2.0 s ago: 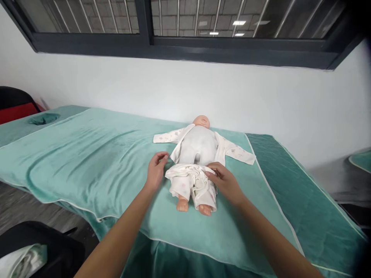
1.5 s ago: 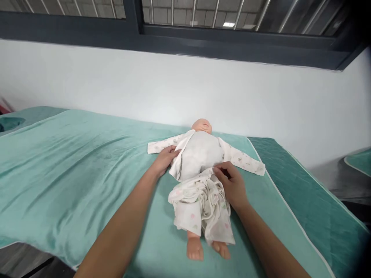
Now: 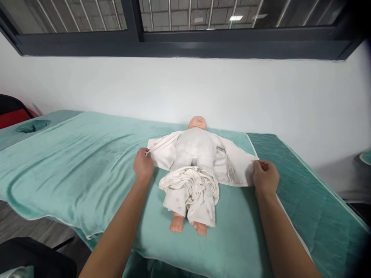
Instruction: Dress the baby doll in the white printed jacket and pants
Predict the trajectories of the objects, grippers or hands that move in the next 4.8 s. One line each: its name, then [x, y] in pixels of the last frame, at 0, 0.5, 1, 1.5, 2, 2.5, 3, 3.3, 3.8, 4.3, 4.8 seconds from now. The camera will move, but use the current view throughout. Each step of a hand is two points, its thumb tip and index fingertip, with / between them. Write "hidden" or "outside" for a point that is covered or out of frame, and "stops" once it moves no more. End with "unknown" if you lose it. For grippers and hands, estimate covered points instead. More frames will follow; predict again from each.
left hand: [148, 154]/[149, 151] [159, 155]/[160, 152] [176, 176]/[176, 179] [170, 161]/[168, 164] [172, 161]/[169, 165] [172, 161]/[169, 165] [170, 158]/[168, 162] [175, 164]/[173, 164] [172, 174]/[176, 164] [174, 176]/[178, 169] [175, 172]/[175, 167]
right hand: [255, 162]/[256, 162] [221, 168]/[220, 167] [209, 174]/[209, 173] [207, 171]/[211, 174] [208, 174]/[213, 182] [208, 181]/[210, 182] [213, 167]/[217, 169] [208, 175]/[206, 174] [209, 174]/[206, 174] [211, 172]/[206, 169] [210, 172]/[206, 168]

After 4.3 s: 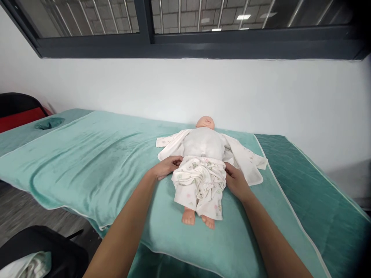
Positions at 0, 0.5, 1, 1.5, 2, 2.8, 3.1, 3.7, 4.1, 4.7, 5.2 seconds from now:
left hand: [183, 172]/[187, 166] [184, 169]/[184, 164] [186, 164]/[184, 162] [187, 165]/[191, 158] [186, 165]/[186, 163] [184, 164]/[185, 162] [184, 164]/[185, 161] [185, 164]/[183, 161] [185, 164]/[182, 162] [185, 164]/[182, 162] [185, 159]/[183, 160]
right hand: [219, 170]/[214, 167] [219, 170]/[214, 166] [220, 167]/[219, 164] [216, 170]/[216, 162] [216, 170]/[213, 164] [218, 167]/[216, 164] [220, 167]/[220, 164] [218, 169]/[222, 165] [219, 168]/[223, 170] stops

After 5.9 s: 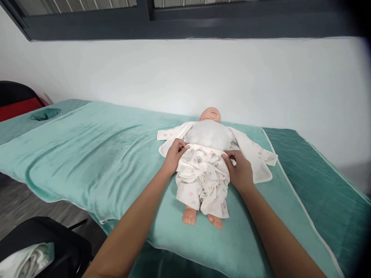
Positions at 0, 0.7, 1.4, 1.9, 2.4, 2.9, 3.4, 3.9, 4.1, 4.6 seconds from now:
white printed baby pants: [203, 178] [203, 176] [203, 176] [203, 177] [205, 174] stops
baby doll: [208, 141] [208, 141] [208, 141] [208, 141] [209, 135] stops
left hand: [189, 146]/[185, 148] [191, 144]/[189, 146] [189, 151]/[189, 142] [191, 147]/[192, 148] [191, 154]/[197, 142] [196, 146]/[198, 140] [196, 138]/[199, 139] unknown
right hand: [224, 156]/[226, 156] [224, 151]/[225, 153] [222, 159]/[225, 153] [222, 154]/[217, 151] [225, 155]/[220, 146] [220, 152]/[218, 145] [223, 148]/[224, 148] [219, 147]/[219, 142] stops

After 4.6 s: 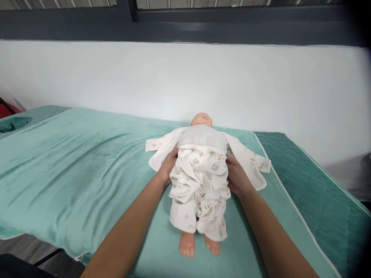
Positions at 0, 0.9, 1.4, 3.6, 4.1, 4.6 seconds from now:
left hand: [190, 156]/[190, 152] [191, 158]/[187, 158] [191, 140]/[186, 142] [184, 156]/[189, 147] [187, 158]/[191, 149] [190, 150]/[193, 145]
right hand: [216, 161]/[214, 152] [212, 163]/[217, 162] [211, 141]/[215, 145] [217, 158]/[213, 148] [214, 158]/[209, 146] [212, 149]/[210, 148]

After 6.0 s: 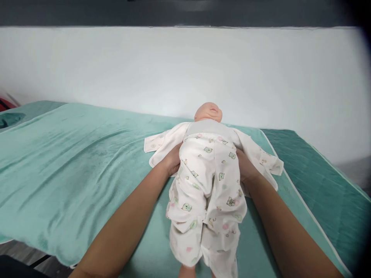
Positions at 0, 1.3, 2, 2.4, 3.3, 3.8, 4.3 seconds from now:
white printed baby pants: [208, 198] [204, 198] [203, 198] [203, 191] [204, 187] [203, 188] [202, 184]
left hand: [198, 145]/[201, 144] [183, 142]/[185, 140] [198, 143]/[194, 143] [197, 128]/[193, 131] [195, 124]/[192, 127] [196, 126]/[199, 128] [186, 144]/[190, 131]
right hand: [218, 152]/[215, 147] [225, 148]/[221, 146] [218, 147]/[221, 148] [217, 134]/[220, 140] [217, 129]/[221, 135] [217, 130]/[214, 131] [225, 146]/[220, 136]

